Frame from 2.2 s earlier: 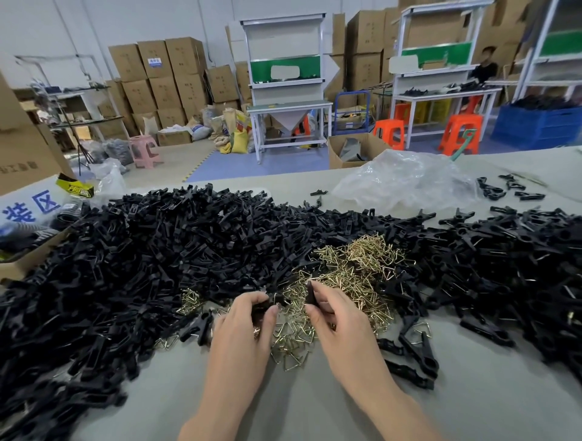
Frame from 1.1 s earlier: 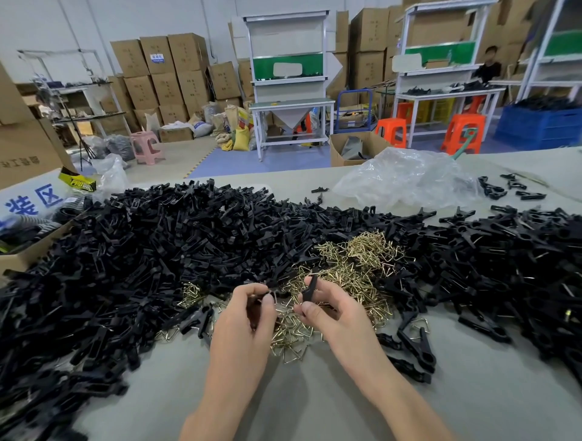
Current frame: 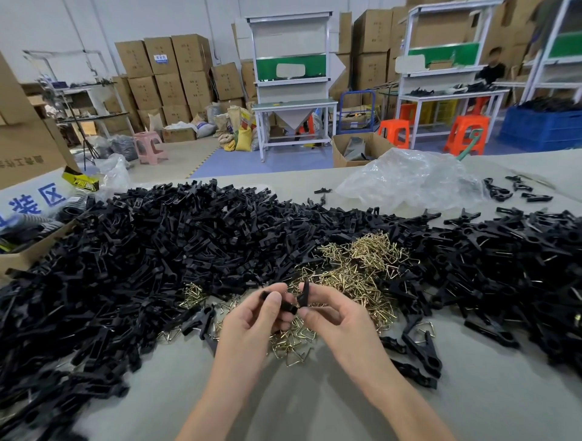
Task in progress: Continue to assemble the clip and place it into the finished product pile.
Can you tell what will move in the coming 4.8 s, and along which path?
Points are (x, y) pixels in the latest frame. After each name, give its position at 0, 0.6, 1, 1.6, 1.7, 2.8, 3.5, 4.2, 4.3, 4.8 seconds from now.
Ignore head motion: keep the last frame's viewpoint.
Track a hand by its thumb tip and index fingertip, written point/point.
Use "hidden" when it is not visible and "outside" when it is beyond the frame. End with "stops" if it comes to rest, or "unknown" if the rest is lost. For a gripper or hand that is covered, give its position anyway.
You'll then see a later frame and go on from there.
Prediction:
black plastic clip half: (304, 295) (303, 295) (299, 298) (317, 288) (317, 287) (304, 303) (307, 307) (300, 321) (298, 320) (289, 328)
black plastic clip half: (280, 303) (289, 294) (289, 297) (311, 289) (312, 289) (299, 311) (300, 315) (295, 330) (294, 329) hidden
brass wire spring: hidden hidden hidden hidden hidden (287, 298) (283, 312) (285, 326) hidden hidden
left hand: (277, 298)/(289, 288) (291, 306)/(299, 284) (287, 310)/(290, 289) (306, 338)/(297, 316) (300, 334)/(298, 324) (270, 297)/(279, 291) (277, 306)/(279, 284) (282, 321)/(279, 287) (283, 318)/(279, 287) (279, 295)/(298, 297)
right hand: (299, 311)/(294, 288) (299, 311)/(296, 285) (294, 318)/(293, 295) (308, 303)/(316, 287) (307, 304)/(315, 289) (299, 316)/(293, 286) (310, 318)/(297, 296) (308, 329)/(288, 311) (307, 328)/(287, 309) (282, 341)/(274, 284)

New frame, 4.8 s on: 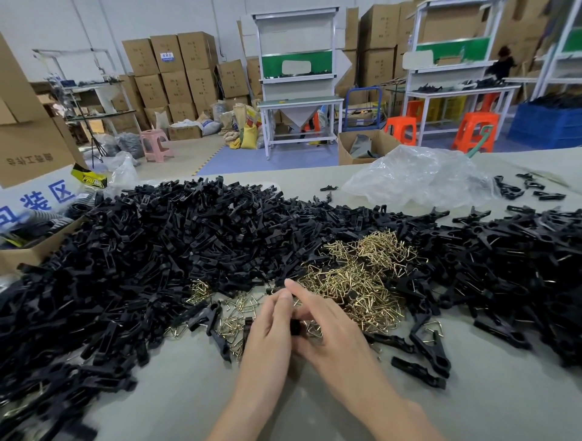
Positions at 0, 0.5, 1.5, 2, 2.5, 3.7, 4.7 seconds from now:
black plastic clip half: (296, 326) (304, 332) (293, 343) (294, 347) (293, 347) hidden hidden
left hand: (285, 293)/(304, 295) (292, 293)/(318, 310) (289, 294)/(317, 307) (285, 296)/(315, 309) (288, 298)/(314, 320) (287, 300)/(306, 300) (261, 315)/(264, 318)
right hand: (288, 339)/(281, 282) (291, 343)/(281, 274) (278, 356)/(270, 338) (276, 364)/(277, 341) (278, 361)/(276, 336) (430, 217)/(416, 221) (293, 320)/(293, 318)

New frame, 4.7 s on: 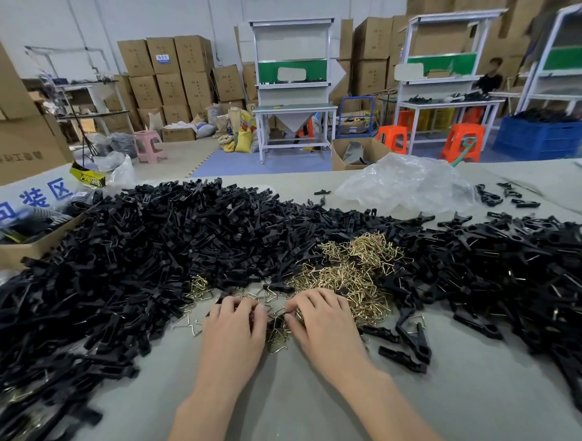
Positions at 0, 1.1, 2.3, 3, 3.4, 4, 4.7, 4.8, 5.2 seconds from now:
black plastic clip half: hidden (292, 308) (344, 279) (334, 285) (330, 286) (322, 287) (320, 286) (318, 286) (314, 290)
black plastic clip half: hidden hidden hidden hidden (252, 288) (298, 299) (284, 290) (286, 287) (301, 289)
left hand: (258, 308)/(260, 311) (247, 305)/(246, 277) (243, 280)/(236, 272) (256, 290)/(247, 280) (261, 281)/(257, 274) (292, 296)/(307, 288) (288, 287)/(300, 286) (293, 289)/(303, 285) (301, 302)/(302, 280)
right hand: (288, 312)/(288, 311) (290, 316)/(279, 297) (334, 285)/(333, 276) (324, 294)/(322, 277) (321, 296)/(319, 278) (313, 297)/(312, 276) (310, 299)/(310, 276) (309, 298)/(308, 276) (307, 302)/(304, 280)

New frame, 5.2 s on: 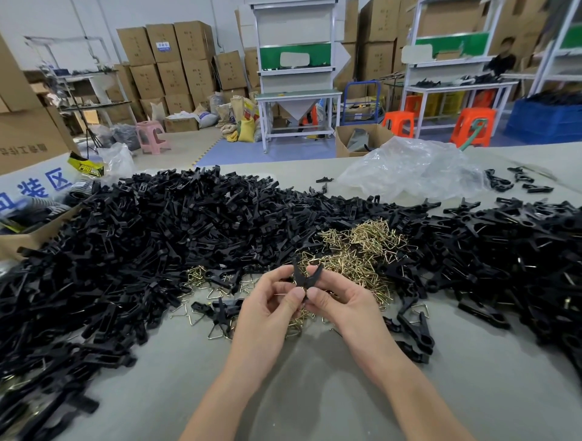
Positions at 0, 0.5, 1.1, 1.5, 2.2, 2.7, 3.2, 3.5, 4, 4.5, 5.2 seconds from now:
black plastic clip half: (313, 278) (311, 277) (323, 266) (320, 272) (306, 285) (307, 285) (308, 292) (298, 296) (293, 303) (291, 300) (288, 296)
black plastic clip half: (299, 277) (302, 277) (320, 266) (316, 277) (301, 293) (302, 292) (302, 296) (293, 299) hidden hidden hidden
left hand: (299, 291)/(300, 269) (294, 294)/(312, 277) (298, 309)/(296, 308) (280, 285)/(285, 291) (277, 280)/(284, 277) (283, 278)/(290, 281) (285, 288)/(296, 296) (276, 282)/(291, 303) (282, 275)/(299, 264) (275, 276)/(300, 273) (273, 267)/(286, 257)
right hand: (305, 291)/(303, 268) (304, 291)/(300, 274) (317, 281)/(324, 264) (312, 287)/(318, 269) (302, 298)/(304, 275) (301, 298)/(301, 277) (305, 302)/(299, 283) (294, 309)/(286, 282) (285, 312)/(288, 296) (287, 310)/(285, 311) (288, 303)/(280, 280)

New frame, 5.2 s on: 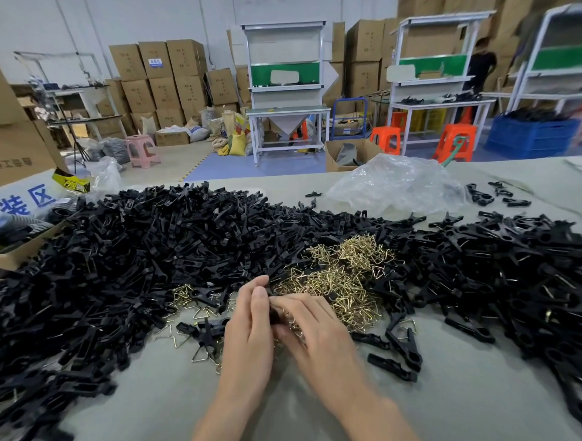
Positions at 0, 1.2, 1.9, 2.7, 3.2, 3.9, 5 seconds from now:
black plastic clip half: hidden hidden (283, 300) (327, 283) (322, 288) (305, 290) (301, 292)
black plastic clip half: hidden hidden hidden hidden (250, 301) (286, 294) (273, 294)
left hand: (259, 287)/(273, 276) (258, 293)/(253, 275) (266, 311)/(269, 307) (254, 310)/(263, 289) (248, 306)/(255, 292) (285, 305)/(290, 282) (278, 300)/(280, 276)
right hand: (275, 323)/(267, 300) (281, 309)/(283, 298) (281, 300)/(282, 293) (327, 283)/(326, 279) (326, 285)/(317, 271) (299, 300)/(297, 278) (295, 305)/(295, 278)

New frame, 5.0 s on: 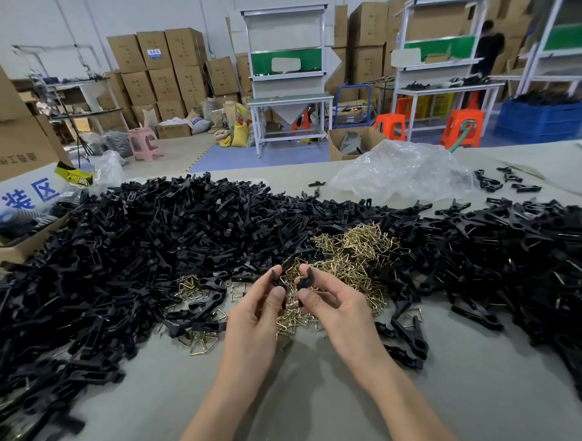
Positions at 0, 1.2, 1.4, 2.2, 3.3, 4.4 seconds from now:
black plastic clip half: (306, 281) (299, 300) (316, 280) (313, 279) (300, 292) (287, 321)
black plastic clip half: (277, 283) (292, 293) (313, 273) (311, 272) (296, 286) (282, 318)
left hand: (282, 289)/(284, 265) (280, 297)/(293, 282) (278, 299)/(284, 285) (272, 291)/(282, 289) (282, 291)/(275, 272) (267, 282)/(300, 296)
right hand: (299, 293)/(300, 266) (292, 297)/(285, 279) (318, 279)/(314, 266) (313, 284)/(314, 268) (305, 296)/(298, 277) (280, 332)/(271, 312)

